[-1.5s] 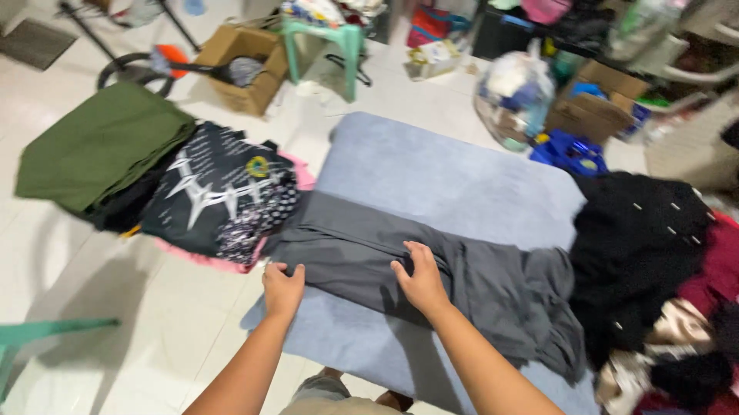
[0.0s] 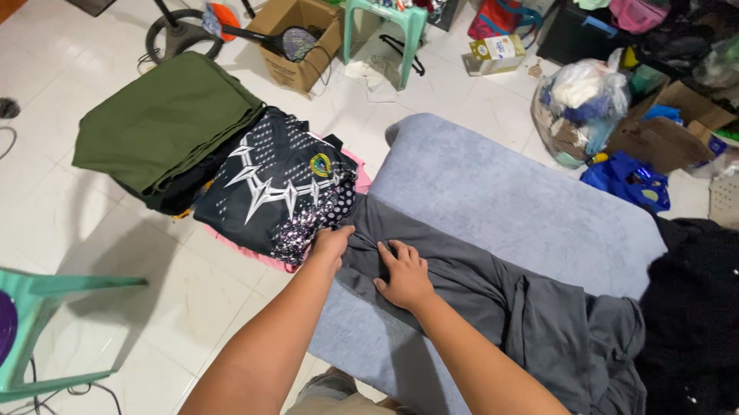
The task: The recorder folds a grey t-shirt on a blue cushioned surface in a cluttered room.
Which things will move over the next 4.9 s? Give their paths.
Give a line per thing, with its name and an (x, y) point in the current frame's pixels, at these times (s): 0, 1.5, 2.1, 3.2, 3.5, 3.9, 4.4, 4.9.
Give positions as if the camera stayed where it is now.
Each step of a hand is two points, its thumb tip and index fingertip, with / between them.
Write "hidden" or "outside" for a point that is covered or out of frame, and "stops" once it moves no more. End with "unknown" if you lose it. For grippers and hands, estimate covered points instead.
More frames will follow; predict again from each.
grey t-shirt: (491, 302) (551, 350) (552, 354) (542, 340) (539, 342) (551, 344) (567, 357) (557, 357)
left hand: (353, 227)/(344, 228) (493, 360)/(501, 337) (428, 349)/(425, 339) (414, 365)/(406, 360) (414, 321)/(408, 315) (450, 294)/(426, 289) (522, 327)/(539, 321) (544, 305)/(554, 307)
right hand: (377, 283)/(382, 242) (546, 337)/(560, 319) (526, 393)/(527, 383) (469, 243)/(470, 241) (496, 267)/(506, 257) (530, 339)/(551, 343) (524, 397)/(537, 390) outside

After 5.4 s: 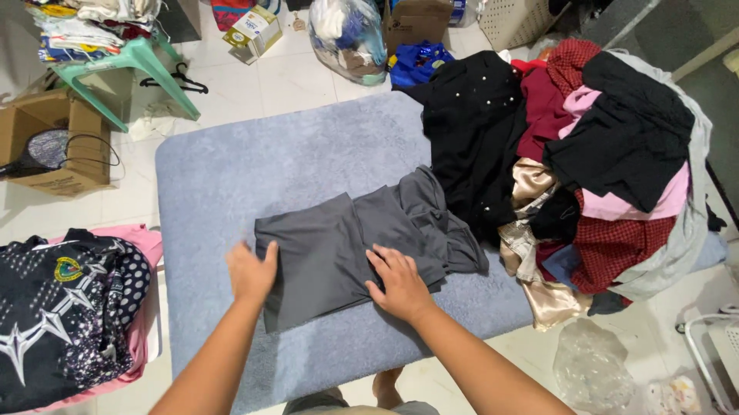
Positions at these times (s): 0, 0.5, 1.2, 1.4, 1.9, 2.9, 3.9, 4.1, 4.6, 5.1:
grey t-shirt: (367, 246) (369, 243) (322, 264) (328, 264) (364, 252) (378, 257) (379, 251) (376, 250) (379, 255) (420, 244)
left hand: (275, 246)/(246, 244) (278, 266)/(265, 268) (220, 287)/(222, 284) (242, 267)/(247, 256) (376, 267)/(378, 250) (342, 316)/(336, 310) (318, 211)/(313, 214) (319, 236)/(308, 245) (347, 265)/(348, 261) (429, 303)/(434, 270)
right hand: (370, 286)/(369, 256) (352, 282)/(360, 247) (321, 290)/(329, 254) (323, 270)/(333, 242) (388, 244)/(382, 219) (435, 235)/(437, 242) (415, 184)/(420, 189) (411, 201)/(428, 198) (424, 258)/(441, 241) (430, 232)/(399, 241)

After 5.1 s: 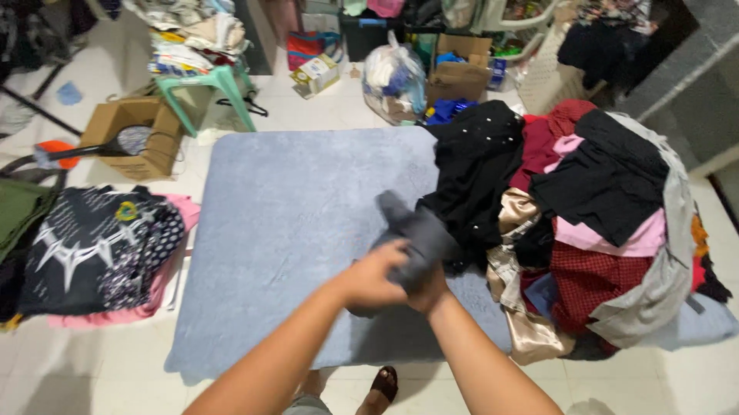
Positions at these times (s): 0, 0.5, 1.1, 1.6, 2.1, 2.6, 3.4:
grey t-shirt: (406, 248) (347, 266) (119, 362) (21, 402) outside outside outside
left hand: (404, 296)/(413, 268) (288, 280)/(265, 280) outside/(54, 373) outside outside outside outside
right hand: (420, 243)/(391, 246) (374, 242)/(346, 247) (178, 299)/(158, 303) (55, 377)/(56, 356) (42, 313)/(29, 297) outside outside/(12, 195)

